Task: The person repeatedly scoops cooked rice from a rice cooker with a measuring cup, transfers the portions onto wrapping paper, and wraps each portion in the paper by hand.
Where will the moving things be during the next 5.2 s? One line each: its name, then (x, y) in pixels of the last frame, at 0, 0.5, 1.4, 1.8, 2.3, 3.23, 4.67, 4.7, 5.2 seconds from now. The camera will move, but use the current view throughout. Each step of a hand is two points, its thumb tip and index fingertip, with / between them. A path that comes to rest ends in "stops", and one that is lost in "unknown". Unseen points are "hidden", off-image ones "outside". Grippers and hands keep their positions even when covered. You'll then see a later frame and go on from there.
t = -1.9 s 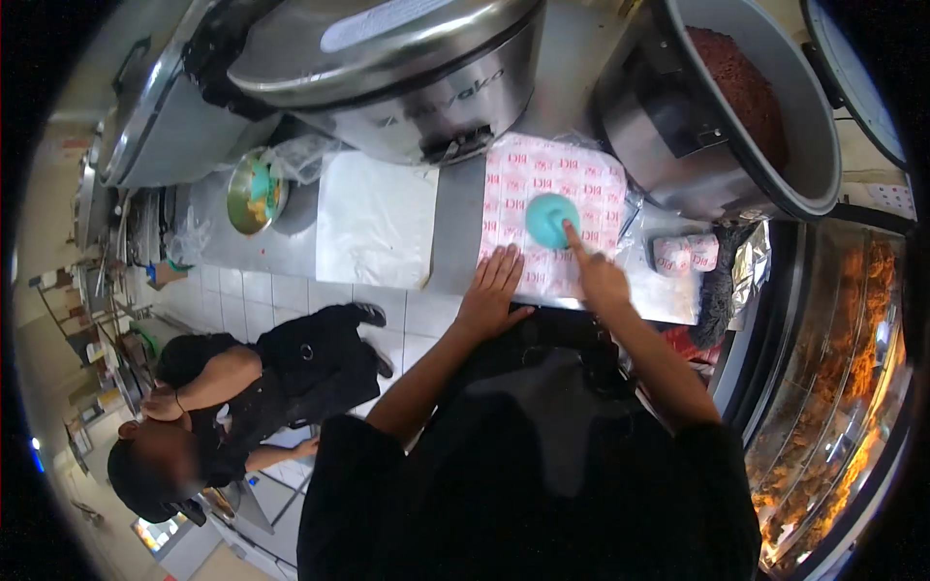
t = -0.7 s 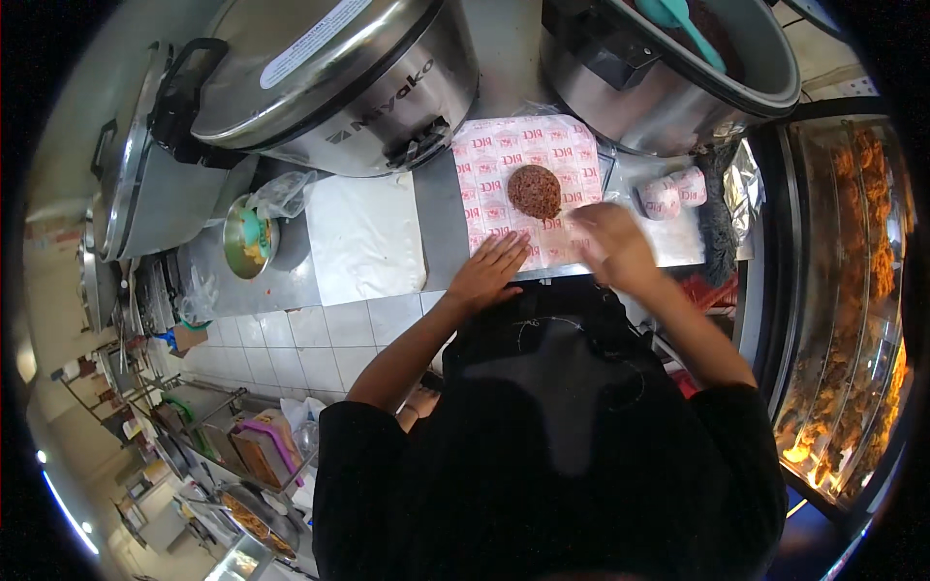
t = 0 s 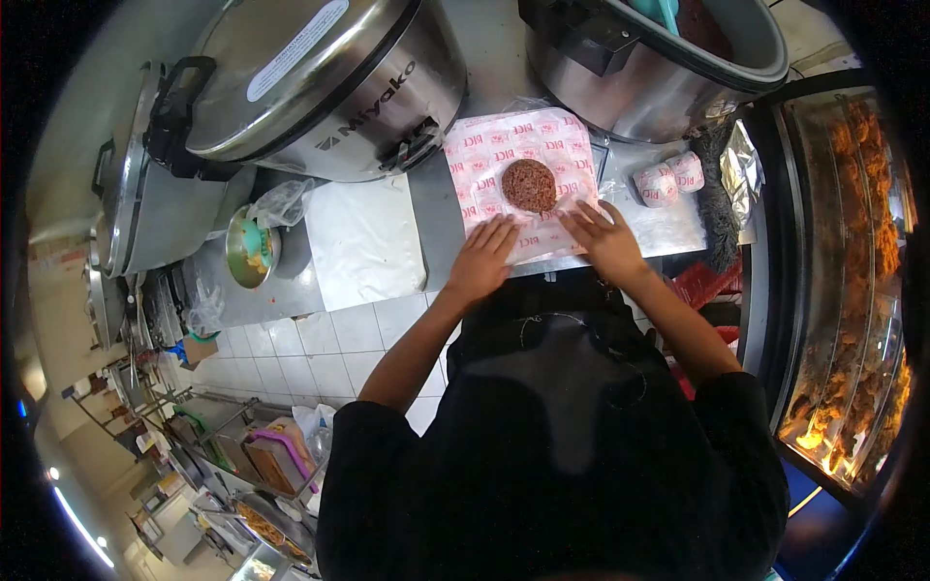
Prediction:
pink printed paper wrapper with rice portion: (529, 187) (523, 187) (534, 215) (538, 221) (539, 220) (535, 216) (535, 208) stops
left hand: (512, 266)/(516, 228) (458, 196)/(465, 203) (478, 244)/(483, 240) (470, 227)/(484, 229) (468, 224)/(479, 229) (515, 196)/(521, 175) (534, 187)/(511, 182) (535, 187)/(512, 182) (518, 179)/(512, 181)
right hand: (582, 250)/(566, 215) (586, 171)/(589, 169) (602, 218)/(601, 202) (612, 248)/(609, 231) (552, 276)/(548, 242) unknown

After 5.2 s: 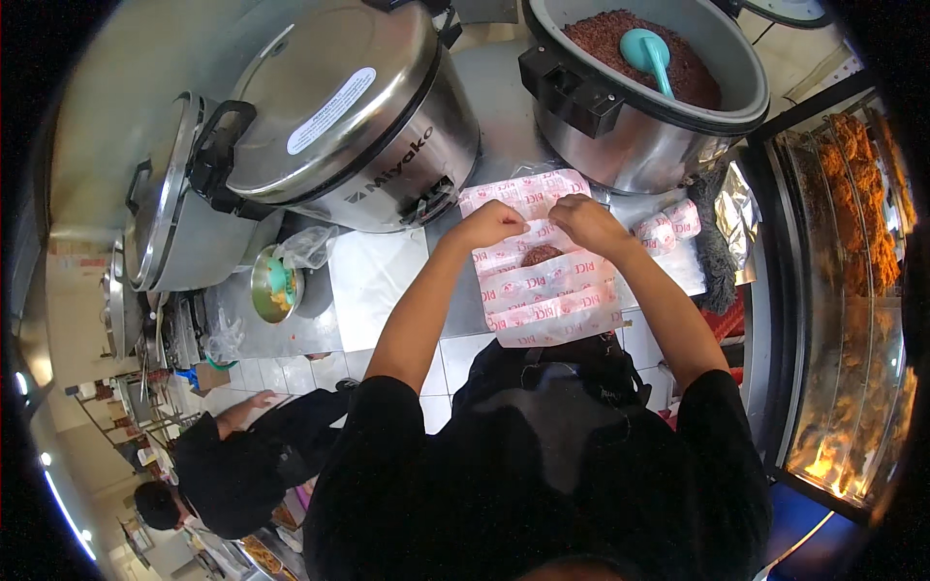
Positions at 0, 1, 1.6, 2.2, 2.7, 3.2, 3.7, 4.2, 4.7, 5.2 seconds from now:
pink printed paper wrapper with rice portion: (542, 257) (541, 260) (536, 264) (538, 272) (535, 259) (538, 256) (547, 232) (587, 267) (630, 255) (630, 255)
left hand: (525, 233)/(520, 235) (541, 256)/(532, 241) (538, 282)/(542, 257) (503, 292)/(503, 276) (512, 260)/(514, 245) (530, 277)/(522, 254) (513, 247)/(514, 222) (593, 313)/(587, 274) (564, 284)/(553, 257) (613, 155)/(527, 116)
right hand: (557, 224)/(555, 219) (563, 254)/(557, 241) (537, 306)/(544, 279) (581, 280)/(573, 265) (554, 250)/(560, 244) (554, 276)/(559, 245) (544, 253)/(561, 209) (577, 274)/(600, 241) (683, 169)/(699, 137) (666, 80)/(648, 63)

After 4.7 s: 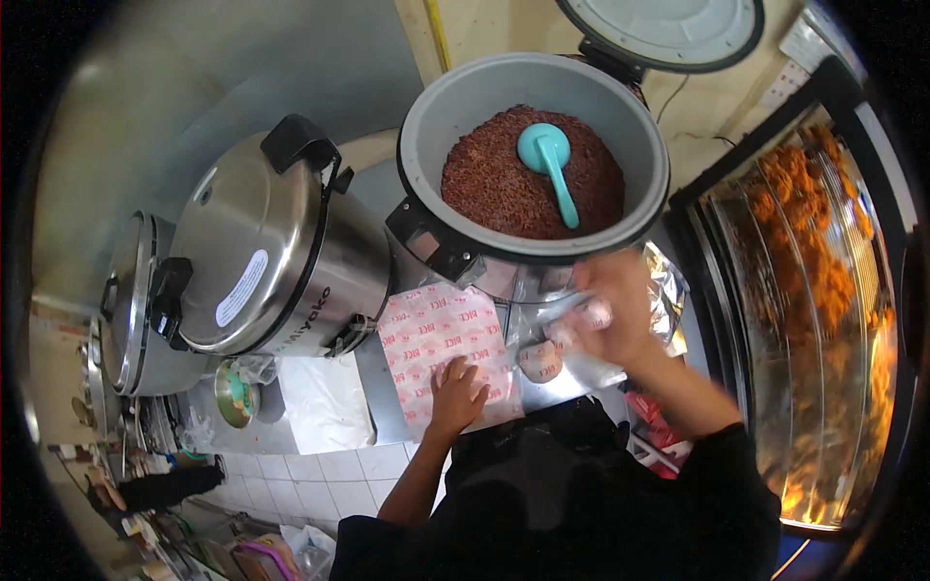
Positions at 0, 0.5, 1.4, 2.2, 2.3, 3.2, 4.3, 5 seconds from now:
teal measuring scoop: (546, 154) (543, 138) (569, 145) (540, 206) (541, 227) (523, 235) (463, 358) (525, 192)
left hand: (485, 389)/(472, 365) (481, 301)/(404, 271) (514, 293)/(401, 266) (516, 297)/(405, 268) (517, 301)/(406, 272) (510, 306)/(410, 284) (461, 406)/(418, 376) (433, 432)/(435, 412)
right hand: (550, 306)/(565, 269) (565, 176)/(549, 157) (606, 143)/(582, 124) (577, 195)/(554, 180) (573, 215)/(552, 199) (568, 224)/(567, 229) (491, 378)/(473, 344) (530, 288)/(535, 233)

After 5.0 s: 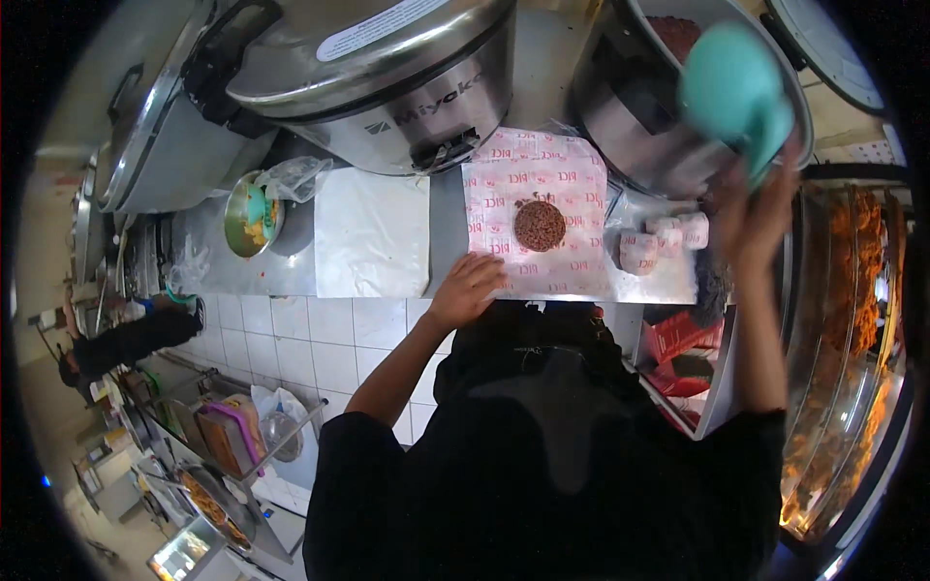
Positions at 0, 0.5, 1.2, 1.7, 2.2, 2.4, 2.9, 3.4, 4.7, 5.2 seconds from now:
teal measuring scoop: (737, 90) (685, 76) stops
pink printed paper wrapper with rice portion: (536, 225) (541, 228) (536, 225) (535, 216) (540, 235) (539, 239) (538, 240) (539, 233) (661, 264) (682, 271)
left hand: (492, 296)/(505, 274) (492, 235)/(495, 236) (490, 210)/(473, 203) (526, 199)/(523, 176) (533, 238)/(534, 225) (540, 270)/(544, 234) (505, 257)/(500, 242) (517, 231)/(516, 217) (662, 276)/(641, 216) (683, 300)/(676, 263)
right hand: (722, 169)/(761, 126) (600, 258)/(603, 224) (534, 278)/(539, 242) (532, 279)/(541, 245) (528, 278)/(536, 244) (542, 279)/(550, 253) (579, 249)/(578, 232) (565, 242)/(565, 221) (644, 269)/(671, 245) (674, 268)/(704, 261)

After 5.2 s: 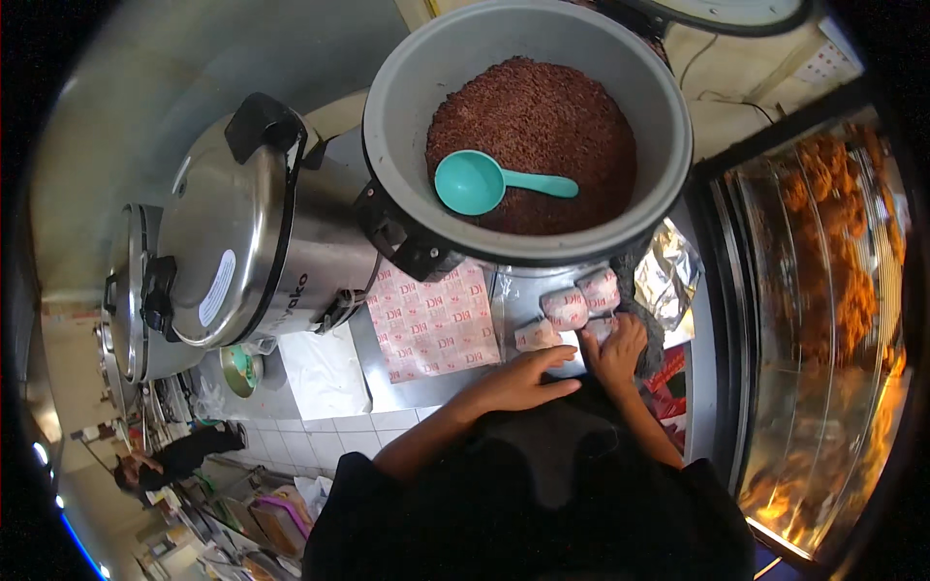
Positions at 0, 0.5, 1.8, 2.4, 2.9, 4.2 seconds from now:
teal measuring scoop: (480, 182) (480, 182) (460, 109) (522, 178) (542, 225) (539, 299)
left hand: (573, 385)/(571, 341) (490, 323)/(488, 296) (479, 287)/(366, 252) (478, 279)/(365, 252) unknown
right hand: (588, 334)/(621, 316) (550, 153)/(549, 142) (519, 117)/(485, 93) (554, 147)/(513, 131) (588, 196)/(551, 173) (554, 341)/(527, 308)

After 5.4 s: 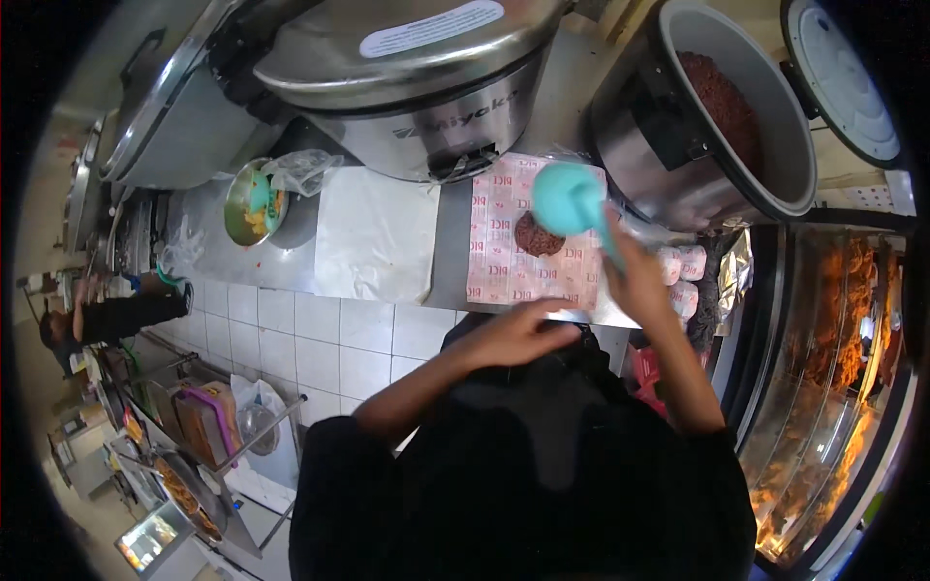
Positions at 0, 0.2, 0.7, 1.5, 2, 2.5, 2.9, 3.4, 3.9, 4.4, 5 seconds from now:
teal measuring scoop: (570, 200) (779, 90) (740, 152) stops
pink printed paper wrapper with rice portion: (533, 235) (533, 235) (533, 235) (547, 234) (543, 234) (535, 239) (538, 253) (539, 252) (539, 266) (534, 279) (538, 258)
left hand: (559, 332)/(556, 293) (740, 401)/(750, 311) (543, 331)/(561, 290) (534, 296)/(554, 269) (535, 283)/(549, 256) (482, 228)/(486, 231) (467, 260)/(462, 268) (520, 216)/(513, 196) (527, 287)/(535, 258) (496, 302)/(500, 279) (513, 251)/(516, 238)
right hand: (607, 259)/(606, 210) (785, 130)/(814, 99) (639, 281)/(647, 260) (572, 299)/(579, 268) (567, 282)/(570, 267) (594, 238)/(602, 237) (533, 304)/(536, 276) (526, 302)/(533, 269) (530, 298)/(536, 275) (572, 289)/(569, 268) (564, 257)/(563, 245)

